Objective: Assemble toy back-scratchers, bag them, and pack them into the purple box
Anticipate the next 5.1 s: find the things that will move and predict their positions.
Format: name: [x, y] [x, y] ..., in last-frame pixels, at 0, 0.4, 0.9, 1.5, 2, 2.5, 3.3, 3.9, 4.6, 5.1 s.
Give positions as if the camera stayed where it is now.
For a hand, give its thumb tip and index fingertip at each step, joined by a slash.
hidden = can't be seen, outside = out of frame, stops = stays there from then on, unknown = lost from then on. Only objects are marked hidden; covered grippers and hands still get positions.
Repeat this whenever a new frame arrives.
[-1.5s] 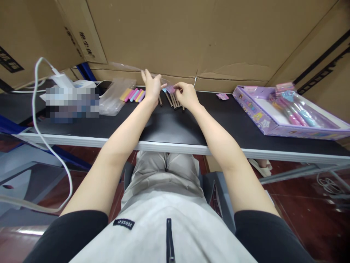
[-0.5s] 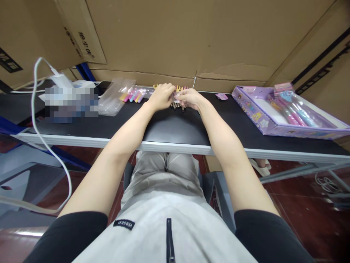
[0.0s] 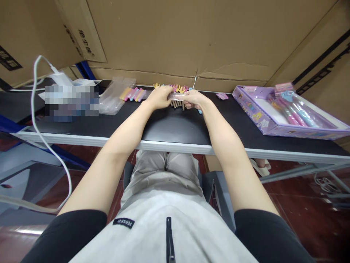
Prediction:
clear plastic bag: [153, 94] [153, 93] [154, 92] [150, 94] [150, 94] [151, 94] [154, 95] [154, 95] [157, 95] [175, 98]
blue toy back-scratcher: [198, 108] [198, 108] [196, 102] [201, 94] [199, 95] [196, 96] [170, 98] [161, 96] [156, 94] [173, 96]
left hand: [170, 99]/[174, 95] [171, 100]/[174, 95] [161, 95]/[163, 94] [158, 98]/[161, 97] [159, 97]/[161, 96] [159, 97]/[162, 97] [163, 100]/[166, 98] [160, 98]/[164, 97] [166, 97]/[171, 97] [183, 99]/[186, 97]
right hand: [168, 97]/[184, 98] [167, 95]/[183, 99] [186, 93]/[193, 94] [203, 97]/[209, 95] unknown

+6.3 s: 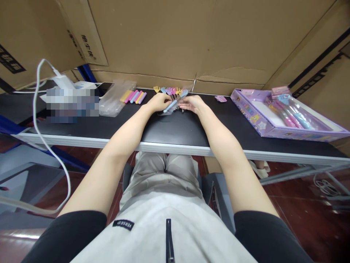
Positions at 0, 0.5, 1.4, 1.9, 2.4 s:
right hand: [181, 101]/[180, 97] [191, 104]/[191, 100] [188, 106]/[189, 102] [193, 100]/[193, 98] [191, 99]/[194, 95]

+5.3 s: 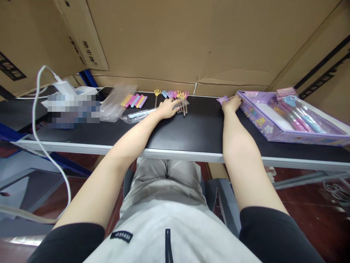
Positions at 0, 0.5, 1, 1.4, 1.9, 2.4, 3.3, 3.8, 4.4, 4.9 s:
small purple label card: [223, 100] [207, 92] [192, 94] [191, 97] [190, 101] [189, 104] [188, 100] stops
right hand: [225, 104]/[228, 99] [205, 93]/[207, 90] [187, 95]/[190, 92] [191, 100]/[192, 97] [189, 103]/[195, 101] [190, 106]/[193, 105] [188, 102]/[193, 99] [185, 104]/[188, 100] [187, 103]/[189, 99] [183, 101]/[184, 99]

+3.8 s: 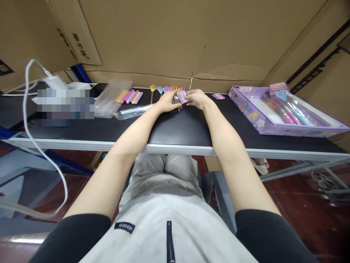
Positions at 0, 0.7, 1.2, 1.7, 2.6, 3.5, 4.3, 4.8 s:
left hand: [179, 106]/[179, 95] [179, 106]/[179, 94] [178, 107]/[179, 94] [171, 96]/[173, 98] [172, 95]/[170, 98] [172, 94]/[170, 97] [175, 106]/[174, 97] [177, 107]/[176, 97]

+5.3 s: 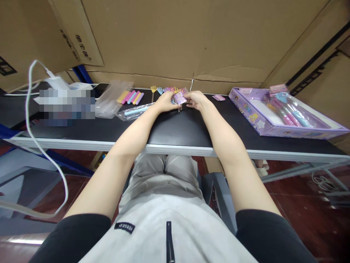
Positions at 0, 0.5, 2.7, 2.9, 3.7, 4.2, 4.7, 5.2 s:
clear plastic bag: [148, 108] [148, 108] [147, 91] [147, 88] [156, 84] [161, 83] [165, 81] [158, 86]
blue toy back-scratcher: [146, 108] [146, 108] [149, 91] [149, 89] [156, 86] [161, 84] [165, 82] [159, 88]
small purple label card: [180, 97] [180, 97] [122, 76] [123, 74] [127, 77] [131, 78] stops
right hand: [183, 98]/[183, 95] [178, 86]/[183, 91] [164, 104]/[169, 105] [166, 103]/[171, 101] [174, 94]/[180, 94] [181, 84]/[186, 88] [183, 80]/[193, 86] [176, 96]/[180, 91]

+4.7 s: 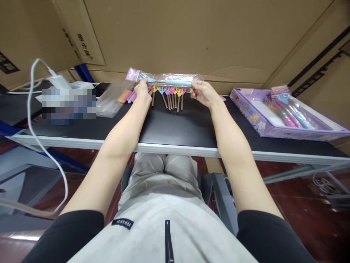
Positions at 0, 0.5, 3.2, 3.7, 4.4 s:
clear plastic bag: [165, 80] [159, 86] [276, 111] [269, 111] [269, 111]
blue toy back-scratcher: [165, 82] [159, 87] [276, 112] [270, 112] [270, 112]
small purple label card: [132, 75] [132, 76] [260, 97] stops
left hand: [146, 77]/[146, 80] [145, 81]/[145, 82] [168, 91]/[167, 91] [165, 95]/[167, 96] [156, 97]/[158, 93]
right hand: [184, 80]/[193, 86] [177, 96]/[180, 91] [273, 121]/[279, 118] [262, 87]/[264, 86] [179, 103]/[179, 103]

